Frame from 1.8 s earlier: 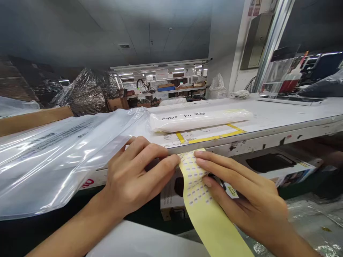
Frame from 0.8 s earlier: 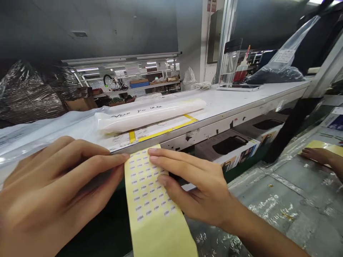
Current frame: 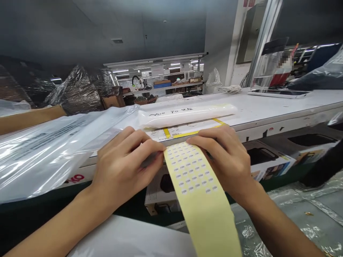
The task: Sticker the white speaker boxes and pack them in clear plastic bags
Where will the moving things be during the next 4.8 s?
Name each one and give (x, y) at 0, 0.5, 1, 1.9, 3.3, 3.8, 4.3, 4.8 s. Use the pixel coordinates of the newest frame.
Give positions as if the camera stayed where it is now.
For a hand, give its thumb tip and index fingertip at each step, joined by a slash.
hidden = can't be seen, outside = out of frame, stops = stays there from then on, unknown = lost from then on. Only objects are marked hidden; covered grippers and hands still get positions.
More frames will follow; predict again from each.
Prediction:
yellow sticker sheet: (201, 200) (198, 200) (190, 205) (171, 105) (168, 153) (169, 158) stops
left hand: (158, 147)/(163, 149) (156, 146)/(159, 150) (155, 155)/(159, 157) (147, 120)/(154, 120) (154, 148)/(159, 121) (147, 127)/(155, 118) (161, 144)/(160, 115) (163, 146)/(170, 119)
right hand: (197, 145)/(187, 144) (193, 147)/(186, 143) (195, 154)/(187, 154) (183, 135)/(176, 137) (165, 151)/(165, 142) (170, 148)/(169, 131) (175, 144)/(175, 133) (182, 141)/(176, 143)

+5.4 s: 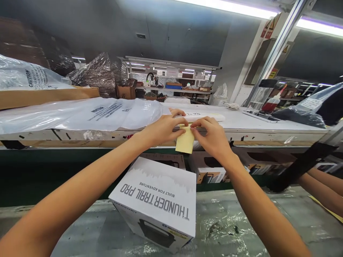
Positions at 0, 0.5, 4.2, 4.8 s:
white speaker box: (155, 203) (155, 203) (166, 241) (156, 226)
right hand: (194, 128)/(191, 129) (204, 128)/(203, 127) (193, 207)/(201, 185) (158, 200)/(165, 198)

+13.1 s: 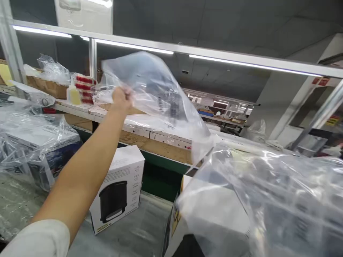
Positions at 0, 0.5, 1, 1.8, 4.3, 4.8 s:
white speaker box: (206, 218) (206, 218) (206, 218) (206, 218) (201, 223) (203, 225)
clear plastic bag: hidden (203, 254) outside outside (204, 225) (205, 226)

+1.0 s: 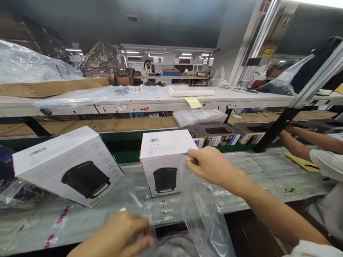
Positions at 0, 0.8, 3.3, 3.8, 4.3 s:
white speaker box: (167, 161) (167, 161) (174, 162) (176, 163) (172, 173)
clear plastic bag: (188, 218) (170, 225) (177, 163) (178, 163) (172, 174)
clear plastic bag: hidden hidden (144, 226) (158, 218) (99, 234)
left hand: (152, 240)/(148, 243) (145, 200)/(129, 205) (144, 172)/(147, 172) (161, 194)/(161, 181) (159, 166)/(151, 150)
right hand: (190, 158)/(200, 163) (212, 186)/(218, 187) unknown

